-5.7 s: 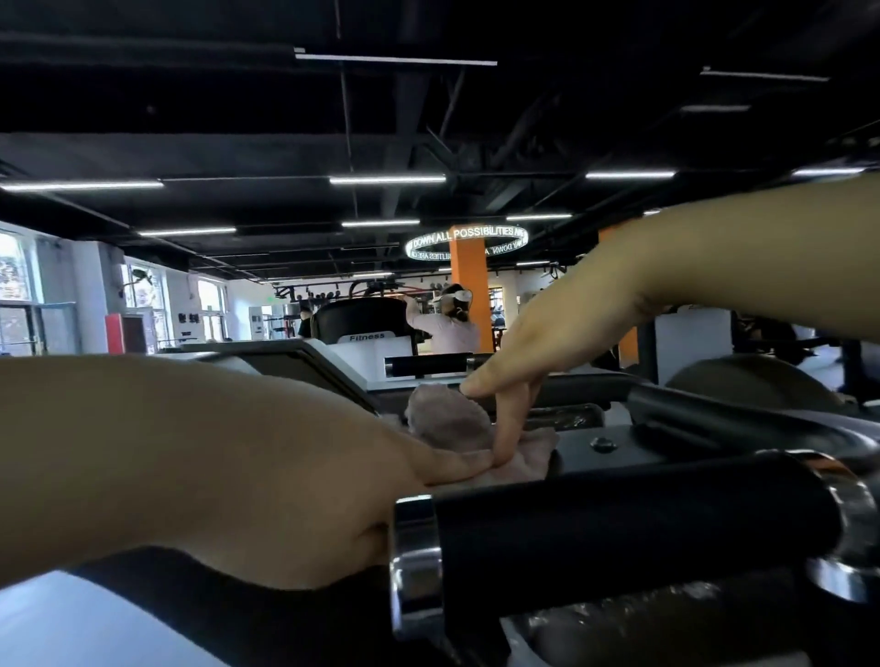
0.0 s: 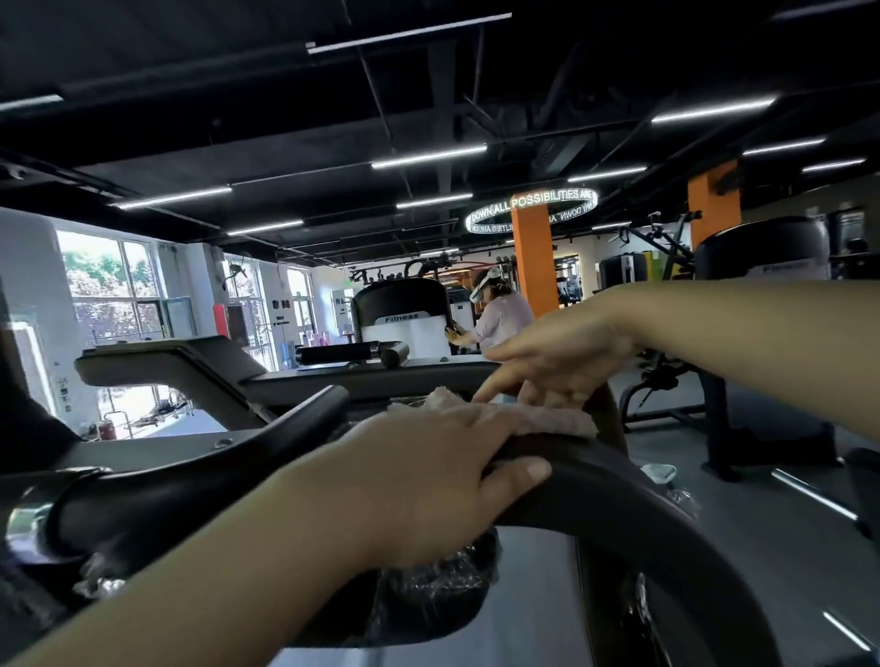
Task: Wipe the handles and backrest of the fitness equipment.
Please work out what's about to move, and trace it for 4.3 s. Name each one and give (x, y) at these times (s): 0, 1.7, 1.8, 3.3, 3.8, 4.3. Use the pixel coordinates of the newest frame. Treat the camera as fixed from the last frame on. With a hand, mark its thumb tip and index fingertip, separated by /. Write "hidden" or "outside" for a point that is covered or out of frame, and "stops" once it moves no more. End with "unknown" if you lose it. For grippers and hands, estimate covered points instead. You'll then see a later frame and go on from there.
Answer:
pale pink cleaning cloth: (502, 413) (365, 458) (341, 457) hidden (283, 447) (310, 468)
left hand: (558, 453)/(594, 404) outside/(368, 613) (294, 611)/(332, 573) unknown
right hand: (477, 357)/(473, 414) (399, 514)/(376, 483) (405, 469)/(382, 473) unknown

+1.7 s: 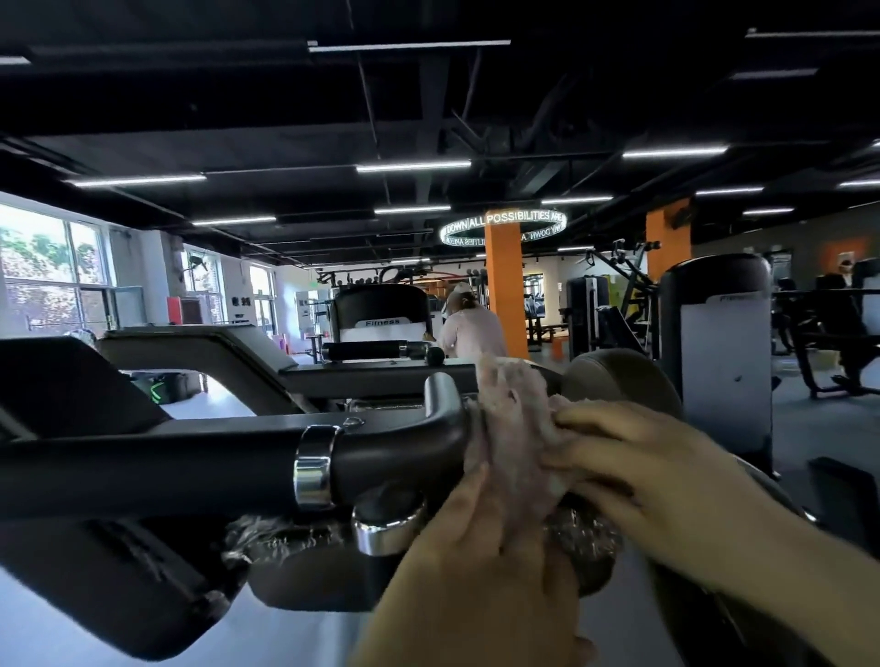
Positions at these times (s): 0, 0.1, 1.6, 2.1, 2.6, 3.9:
pale pink cleaning cloth: (518, 433) (516, 429) hidden (470, 417) (483, 439) (27, 417)
left hand: (560, 621)/(522, 574) (532, 554)/(531, 529) unknown
right hand: (565, 481)/(534, 455) (562, 443)/(545, 445) unknown

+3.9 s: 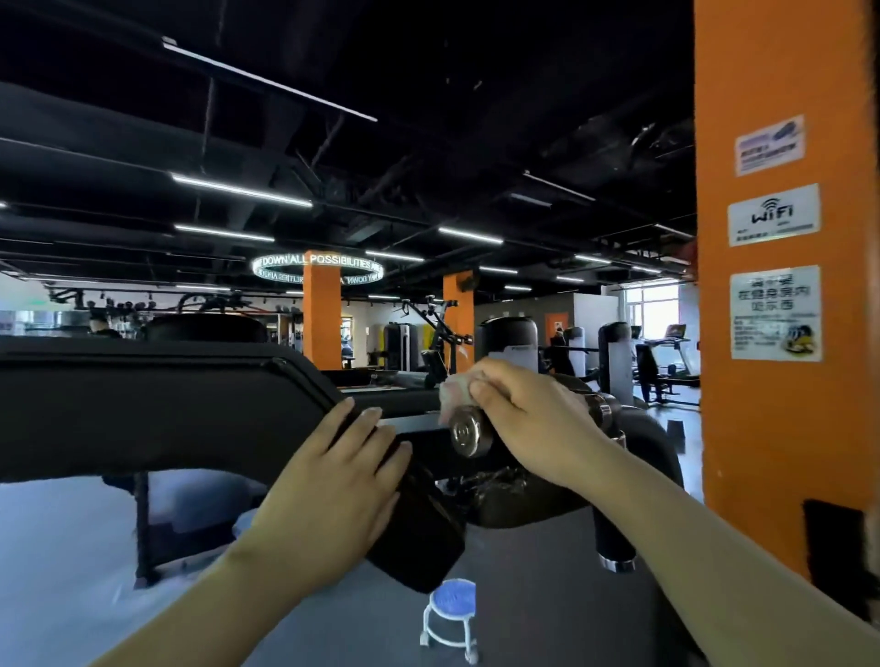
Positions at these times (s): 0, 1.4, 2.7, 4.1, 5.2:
pale pink cleaning cloth: (461, 395) (565, 412) (622, 440) (645, 469) (601, 548)
left hand: (392, 489)/(382, 457) (386, 500)/(378, 452) (537, 497)/(536, 426) (537, 490)/(541, 418) (405, 573)/(422, 497)
right hand: (466, 375)/(452, 385) (587, 474)/(555, 442) (597, 477)/(599, 425) (632, 490)/(630, 452) (608, 586)/(586, 543)

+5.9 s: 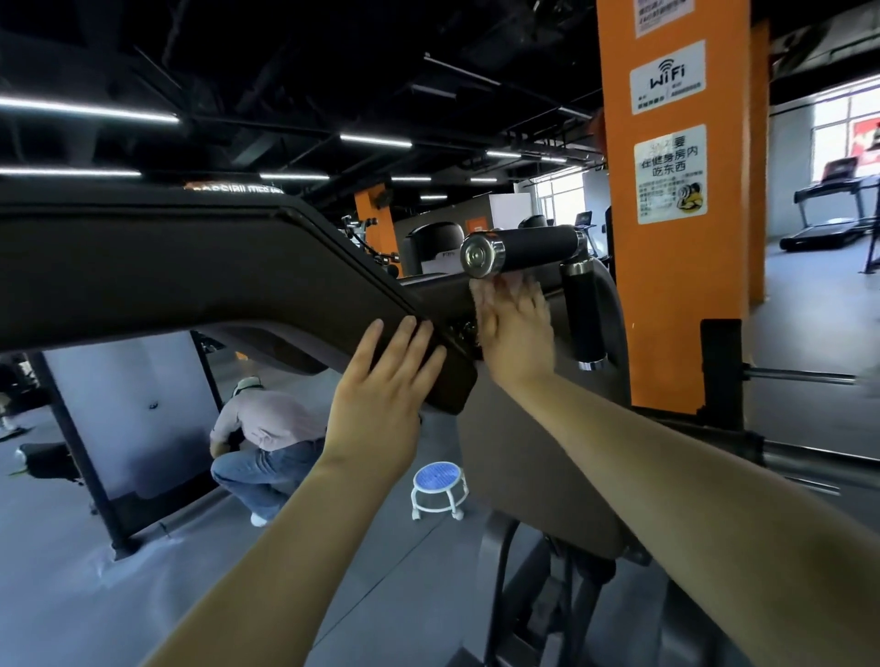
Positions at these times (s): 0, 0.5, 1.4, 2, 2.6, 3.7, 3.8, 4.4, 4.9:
pale pink cleaning cloth: (503, 286) (535, 272) (509, 311) (579, 355) (563, 260) (568, 245) (568, 247) (547, 238) (586, 247)
left hand: (400, 406)/(415, 349) (429, 385)/(450, 317) (526, 397)/(523, 325) (581, 366)/(560, 324) (595, 281)/(568, 241) (605, 274)/(569, 261) (598, 278)/(561, 268) (594, 289)/(556, 265) (596, 292)/(559, 269)
right hand: (487, 298)/(493, 273) (502, 277)/(528, 261) (539, 327)/(509, 306) (602, 383)/(575, 383) (577, 289)/(555, 266) (566, 276)/(551, 251) (572, 275)/(557, 252) (556, 242)/(529, 244) (591, 252)/(564, 261)

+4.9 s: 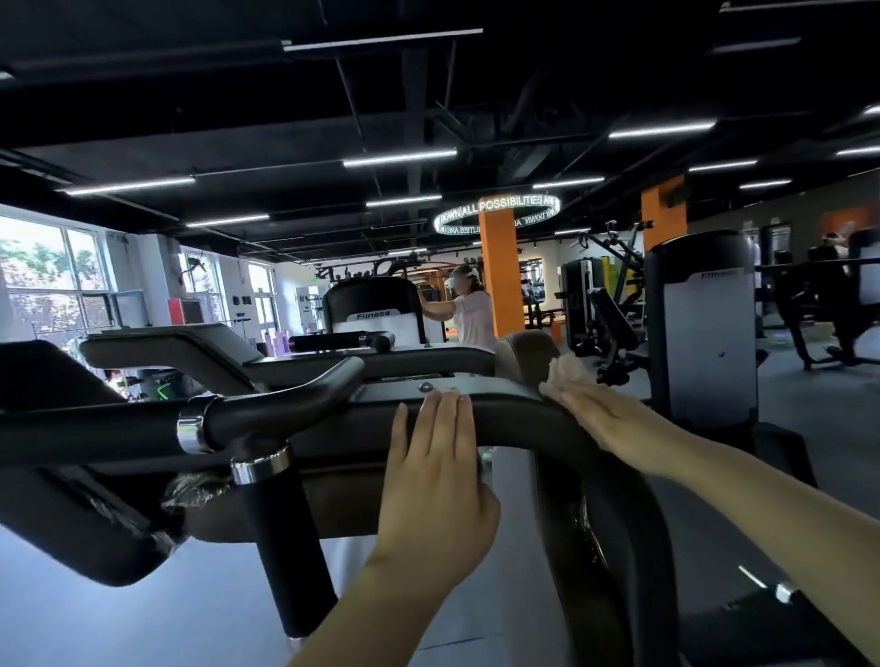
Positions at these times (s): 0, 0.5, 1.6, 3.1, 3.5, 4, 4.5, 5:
pale pink cleaning cloth: (568, 375) (492, 355) (484, 372) (575, 415) (615, 562) (669, 644) (662, 654) (627, 654)
left hand: (476, 482)/(451, 413) (477, 484)/(455, 414) (518, 440)/(492, 402) (561, 462)/(566, 460) (584, 588)/(602, 580) (657, 613)/(619, 581) (670, 618)/(637, 576) (581, 563)/(620, 570)
right hand: (552, 391)/(526, 390) (470, 368)/(471, 373) (434, 353)/(455, 395) (617, 475)/(600, 449) (654, 580)/(646, 571) (642, 551)/(641, 568) (637, 547)/(639, 560) (646, 610)/(628, 549)

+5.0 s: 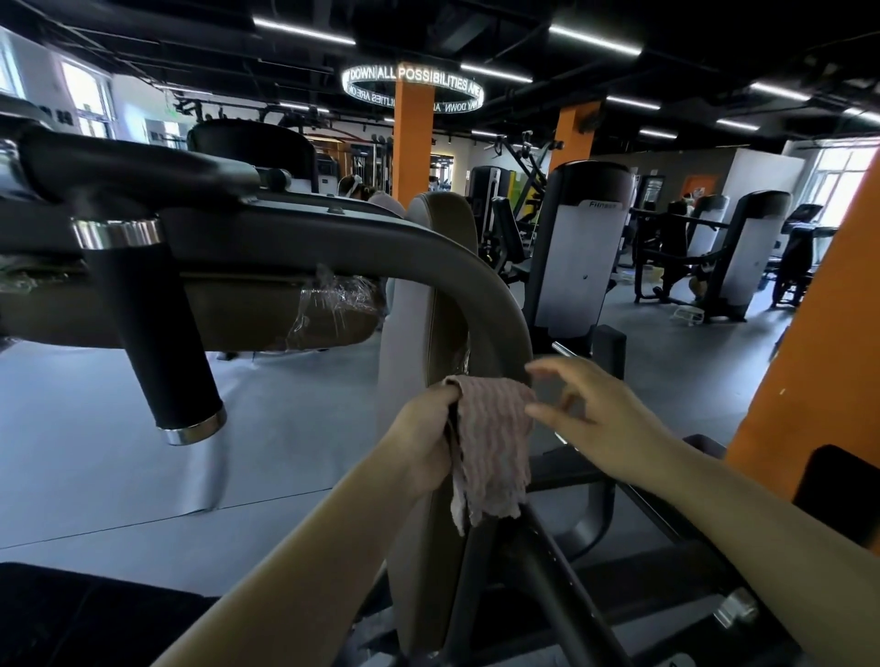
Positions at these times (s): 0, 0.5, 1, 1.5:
pale pink cleaning cloth: (490, 447) (537, 587) outside outside
left hand: (464, 389)/(494, 394) (524, 423)/(545, 403) (473, 547)/(483, 536) outside
right hand: (514, 412)/(506, 374) (504, 364)/(498, 365) (470, 536)/(467, 524) outside

